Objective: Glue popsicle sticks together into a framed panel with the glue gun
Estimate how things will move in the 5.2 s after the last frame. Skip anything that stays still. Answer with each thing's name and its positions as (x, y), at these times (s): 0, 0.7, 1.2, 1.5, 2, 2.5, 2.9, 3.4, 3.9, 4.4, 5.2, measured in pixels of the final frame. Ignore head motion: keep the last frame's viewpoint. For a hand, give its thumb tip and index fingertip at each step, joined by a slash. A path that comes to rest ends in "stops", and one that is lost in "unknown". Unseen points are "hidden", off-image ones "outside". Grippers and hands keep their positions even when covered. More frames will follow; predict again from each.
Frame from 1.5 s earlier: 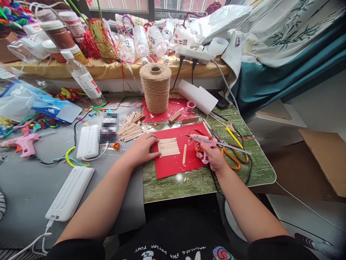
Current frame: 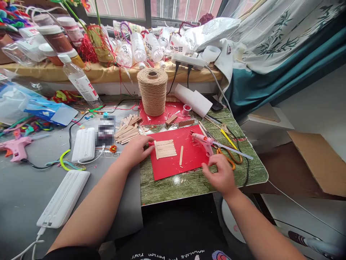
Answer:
popsicle stick panel: (165, 149) (164, 148) (164, 149) (164, 150) (164, 150) (163, 153) (164, 159) (166, 145) (162, 138) (162, 135) (161, 141)
left hand: (153, 146)/(154, 142) (150, 143)/(151, 138) (150, 143)/(151, 139) (151, 143)/(152, 139) (156, 148)/(156, 139) (159, 156)/(160, 141) (156, 154)/(159, 139) (156, 147)/(156, 137) (155, 142)/(152, 133) (155, 140)/(151, 133) (149, 144)/(151, 140)
right hand: (203, 163)/(206, 163) (167, 157)/(160, 139) (168, 158)/(159, 141) (167, 158)/(158, 141) (166, 158)/(157, 143) (168, 151)/(161, 143) (169, 154)/(161, 146) (174, 139)/(176, 133) (173, 135)/(176, 133) (174, 134)/(173, 134) (172, 142)/(169, 139)

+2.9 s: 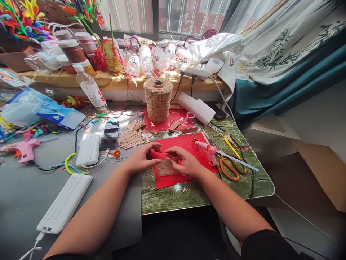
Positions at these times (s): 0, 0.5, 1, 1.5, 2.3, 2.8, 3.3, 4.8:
popsicle stick panel: (167, 167) (169, 152) (165, 145) (166, 142) (165, 148) (163, 148) (164, 149) (165, 153)
left hand: (160, 161)/(162, 146) (159, 154)/(160, 144) (159, 149)/(156, 140) (159, 147)/(155, 139) (153, 150)/(155, 147) (152, 151)/(156, 148) (158, 158)/(162, 154) (161, 159)/(164, 158)
right hand: (172, 162)/(165, 153) (178, 147)/(180, 140) (177, 143)/(180, 141) (178, 142)/(177, 142) (176, 150)/(173, 147) (173, 157)/(172, 149) (173, 159)/(169, 153) (167, 161)/(164, 157)

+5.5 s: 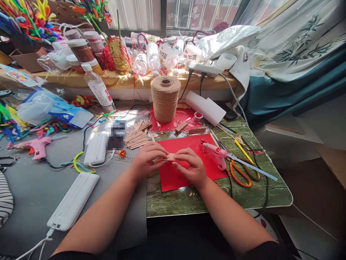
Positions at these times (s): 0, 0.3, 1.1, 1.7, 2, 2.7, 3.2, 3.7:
popsicle stick panel: (171, 157) (172, 157) (170, 158) (171, 154) (168, 165) (172, 168) (174, 162) (169, 164)
left hand: (168, 161)/(169, 159) (169, 162)/(170, 159) (169, 162)/(170, 160) (167, 153)/(166, 146) (168, 153)/(167, 155) (168, 155)/(164, 160) (165, 151)/(163, 146) (169, 172)/(173, 156)
right hand: (175, 164)/(173, 158) (176, 162)/(172, 159) (175, 161)/(171, 158) (182, 150)/(180, 150) (175, 157)/(175, 158) (178, 152)/(177, 156) (178, 152)/(177, 151) (185, 148)/(182, 146)

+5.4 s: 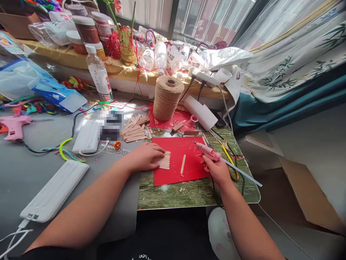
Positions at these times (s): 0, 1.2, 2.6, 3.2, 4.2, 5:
pink hot glue gun: (209, 152) (186, 157) (184, 157) stops
right hand: (203, 155)/(200, 152) (179, 160)/(176, 153) (178, 162)/(175, 156) (179, 161)/(176, 156) (178, 163)/(174, 155) (178, 165)/(174, 157)

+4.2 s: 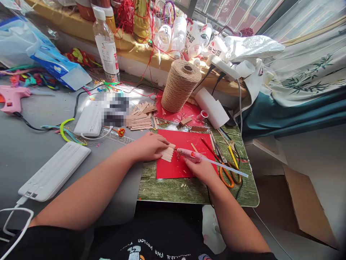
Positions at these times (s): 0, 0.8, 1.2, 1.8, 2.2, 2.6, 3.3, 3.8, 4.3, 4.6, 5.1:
pink hot glue gun: (192, 155) (192, 156) (191, 158) (191, 160) (191, 162) (191, 163) (191, 166) (191, 167) (192, 165) (219, 148) (214, 147)
right hand: (184, 159)/(180, 150) (184, 161)/(180, 152) (183, 162)/(179, 154) (184, 164)/(179, 156) (184, 166)/(178, 157) (183, 167)/(177, 158) (183, 170)/(176, 162) (184, 170)/(178, 162) (185, 168)/(181, 159) (210, 150)/(211, 142) (208, 148)/(205, 139)

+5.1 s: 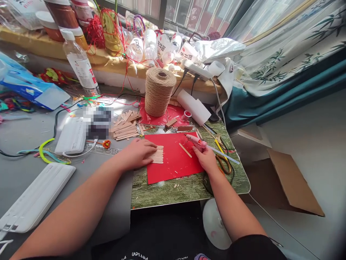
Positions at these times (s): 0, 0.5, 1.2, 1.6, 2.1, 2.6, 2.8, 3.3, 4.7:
single popsicle stick: (185, 150) (185, 150) (176, 156) (170, 153) (163, 154) stops
right hand: (193, 146)/(190, 138) (198, 149)/(202, 146) (184, 161)/(181, 157) (173, 158)/(172, 153) (165, 159)/(165, 157) (167, 167)/(162, 147) (165, 167)/(160, 146) (163, 166)/(160, 147) (163, 164)/(161, 147)

